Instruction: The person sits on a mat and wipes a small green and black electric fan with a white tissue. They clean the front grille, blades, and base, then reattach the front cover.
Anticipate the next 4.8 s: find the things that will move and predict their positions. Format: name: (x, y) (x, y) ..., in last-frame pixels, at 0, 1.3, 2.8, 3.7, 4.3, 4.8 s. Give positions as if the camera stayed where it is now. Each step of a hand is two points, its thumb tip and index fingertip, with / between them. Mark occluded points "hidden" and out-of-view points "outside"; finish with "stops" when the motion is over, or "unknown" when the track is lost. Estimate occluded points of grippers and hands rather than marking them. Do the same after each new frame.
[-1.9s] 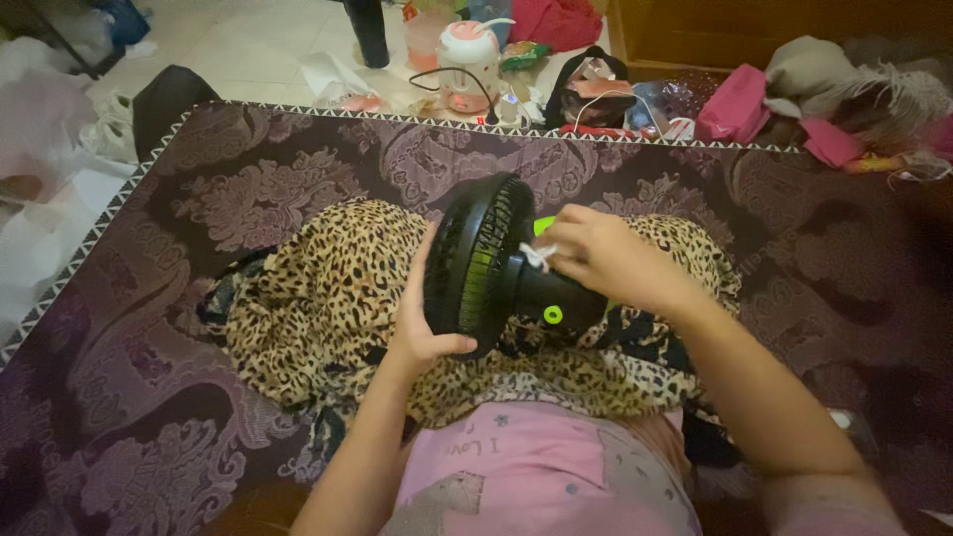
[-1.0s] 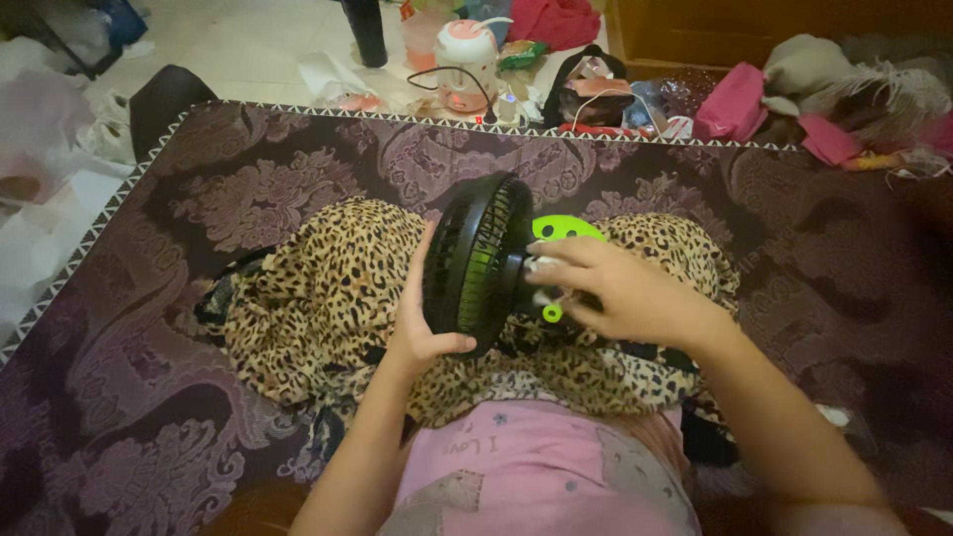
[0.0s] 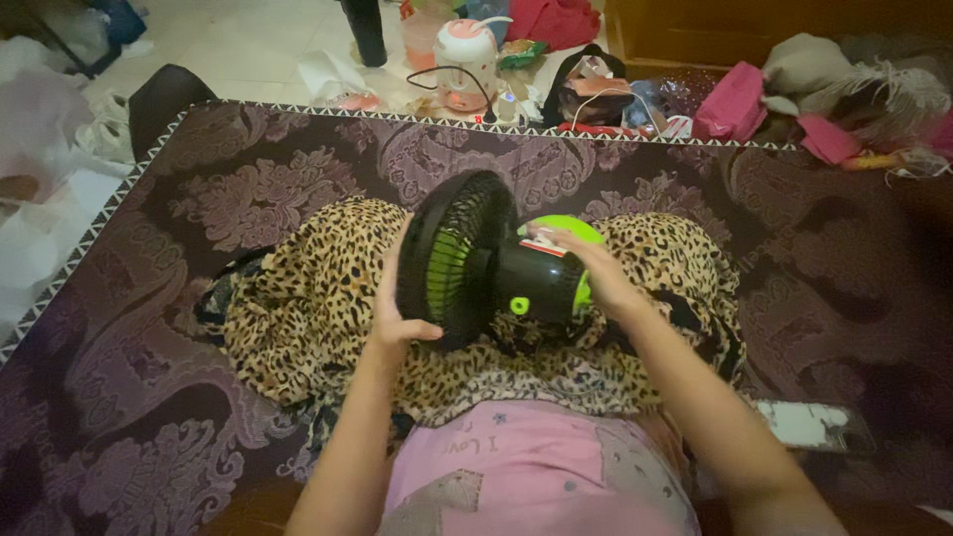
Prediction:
green and black ladybug fan: (491, 268) (450, 249) (451, 248) (451, 254) (463, 269) (466, 283)
white tissue: (533, 232) (529, 237) (546, 257) (595, 238) hidden hidden
left hand: (441, 329)/(411, 221) (379, 285)/(360, 236) (371, 276)/(378, 252) (370, 290)/(371, 247) (374, 328)/(367, 236) (343, 322)/(364, 232)
right hand: (565, 243)/(539, 233) (535, 248)/(535, 232) (560, 261)/(554, 247) (587, 249)/(573, 249) (579, 252)/(567, 250) (587, 267)/(588, 265)

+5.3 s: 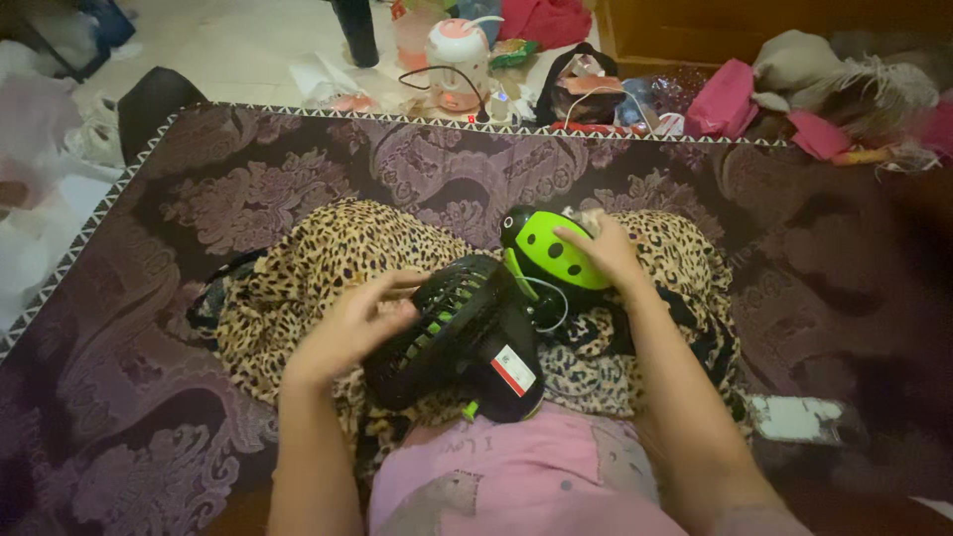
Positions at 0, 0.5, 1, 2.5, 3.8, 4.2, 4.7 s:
green and black ladybug fan: (488, 316) (499, 307) (519, 306) (477, 299) (483, 308) (484, 303) (487, 301)
white tissue: (593, 222) (611, 208) hidden (603, 213) hidden hidden (564, 248)
left hand: (418, 311)/(426, 277) (397, 295)/(399, 323) (435, 293)/(427, 284) (386, 250)/(405, 239) (407, 268)/(423, 257) (413, 257)/(425, 244) (425, 259)/(416, 233)
right hand: (559, 233)/(579, 227) (570, 214)/(584, 204) (636, 215)/(636, 206) (612, 235)/(604, 210) (521, 260)/(521, 253) (518, 259)/(524, 252) (575, 246)/(568, 225)

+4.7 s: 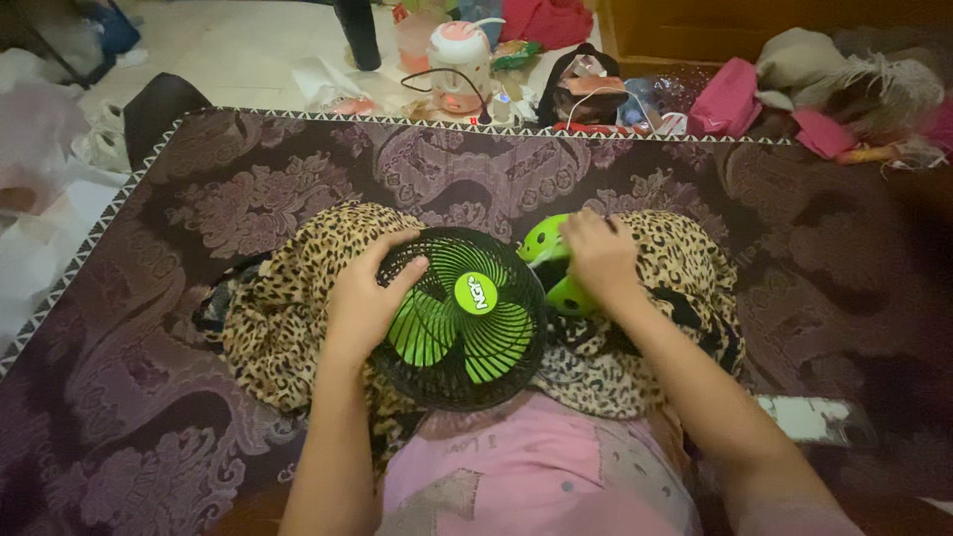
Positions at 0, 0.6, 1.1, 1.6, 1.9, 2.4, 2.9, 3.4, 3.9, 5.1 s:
green and black ladybug fan: (485, 302) (484, 300) (484, 300) (483, 299) (483, 297) (476, 284) (475, 283) (475, 282) (504, 315) (497, 309)
white tissue: (563, 246) (534, 246) hidden hidden hidden (561, 244) (559, 260) (557, 286) (552, 210) hidden
left hand: (422, 262)/(413, 236) (420, 263)/(423, 236) (414, 261)/(419, 236) (416, 263)/(420, 240) (411, 260)/(414, 236) (394, 245)/(401, 228) (390, 247)/(396, 231) (389, 245)/(395, 229) (450, 300)/(449, 266) (435, 280)/(436, 251)
right hand: (574, 244)/(566, 223) (548, 274)/(540, 246) (550, 299)/(552, 291) (578, 247)/(579, 222) (539, 297)/(530, 276) (564, 262)/(563, 250) (568, 258)/(571, 245) (569, 296)/(562, 282) (564, 216)/(558, 200) (510, 247)/(516, 244)

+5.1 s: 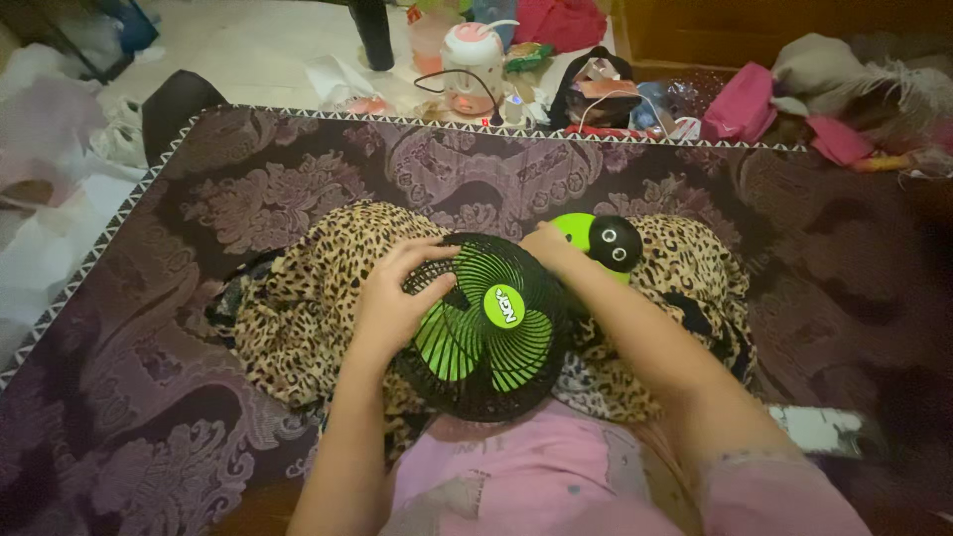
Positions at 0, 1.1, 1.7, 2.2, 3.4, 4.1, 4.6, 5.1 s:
green and black ladybug fan: (509, 310) (502, 307) (500, 307) (500, 306) stops
white tissue: hidden (588, 259) (460, 280) (459, 279) (399, 277) (499, 278) (400, 275) (506, 275)
left hand: (449, 280)/(451, 251) (435, 265)/(441, 247) (429, 266)/(436, 248) (422, 260)/(432, 246) (369, 237)/(401, 239) (395, 239)/(404, 242) (370, 236)/(405, 240) (380, 234)/(404, 243)
right hand: (521, 250)/(526, 247) (597, 245)/(587, 233) (488, 307)/(467, 284) (474, 287)/(452, 261) (425, 272)/(399, 257) (526, 309)/(501, 289) (419, 333)/(389, 304) (552, 323)/(513, 301)

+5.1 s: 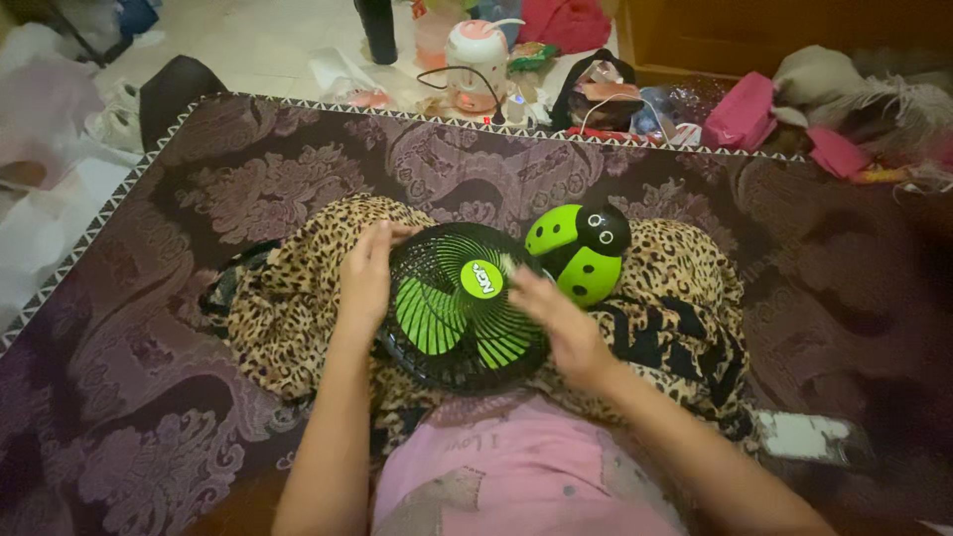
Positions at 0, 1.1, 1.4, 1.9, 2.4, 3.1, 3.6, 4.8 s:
white tissue: (509, 268) (480, 228) (391, 268) (490, 288) (469, 291) (465, 290) (459, 311) (423, 243)
left hand: (384, 222)/(407, 233) (341, 217)/(392, 222) (350, 222)/(395, 225) (353, 220)/(395, 224) (363, 223)/(393, 225) (381, 285)/(396, 240) (372, 281)/(405, 242) (361, 278)/(416, 258)
right hand: (553, 317)/(516, 294) (496, 251)/(482, 221) (440, 291)/(405, 273) (504, 292)/(492, 285) (484, 318)/(458, 294) (489, 308)/(476, 298) (493, 332)/(474, 327) (455, 270)/(428, 256)

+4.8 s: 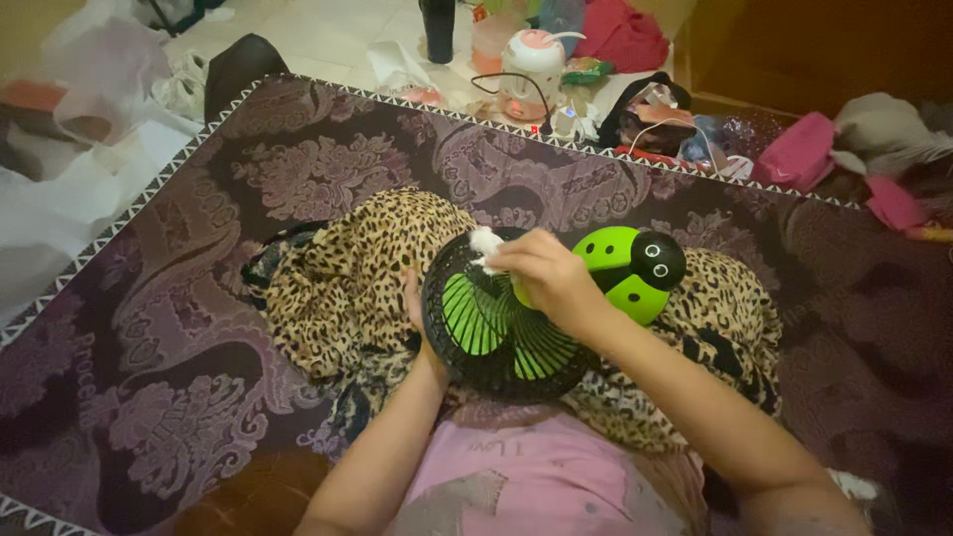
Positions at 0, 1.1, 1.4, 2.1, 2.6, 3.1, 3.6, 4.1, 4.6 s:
green and black ladybug fan: (541, 304) (548, 314) (551, 314) (550, 309) (553, 317) (556, 315) (551, 302) stops
white tissue: (485, 247) (466, 271) (422, 331) (435, 301) (437, 272) (476, 225) (614, 334) (536, 384) (546, 309)
left hand: (411, 272)/(467, 260) (421, 280)/(471, 270) (421, 277)/(462, 275) (437, 273)/(485, 264) (434, 282)/(473, 268) (481, 279)/(467, 232) (470, 265)/(470, 234) (462, 259)/(466, 231) (460, 259)/(464, 233)
right hand: (512, 278)/(490, 261) (496, 272)/(465, 264) (470, 338)/(442, 328) (476, 319)/(453, 313) (484, 274)/(461, 277) (512, 235)/(494, 227) (617, 340)/(611, 332) (563, 375)/(557, 367) (557, 339)/(555, 315)

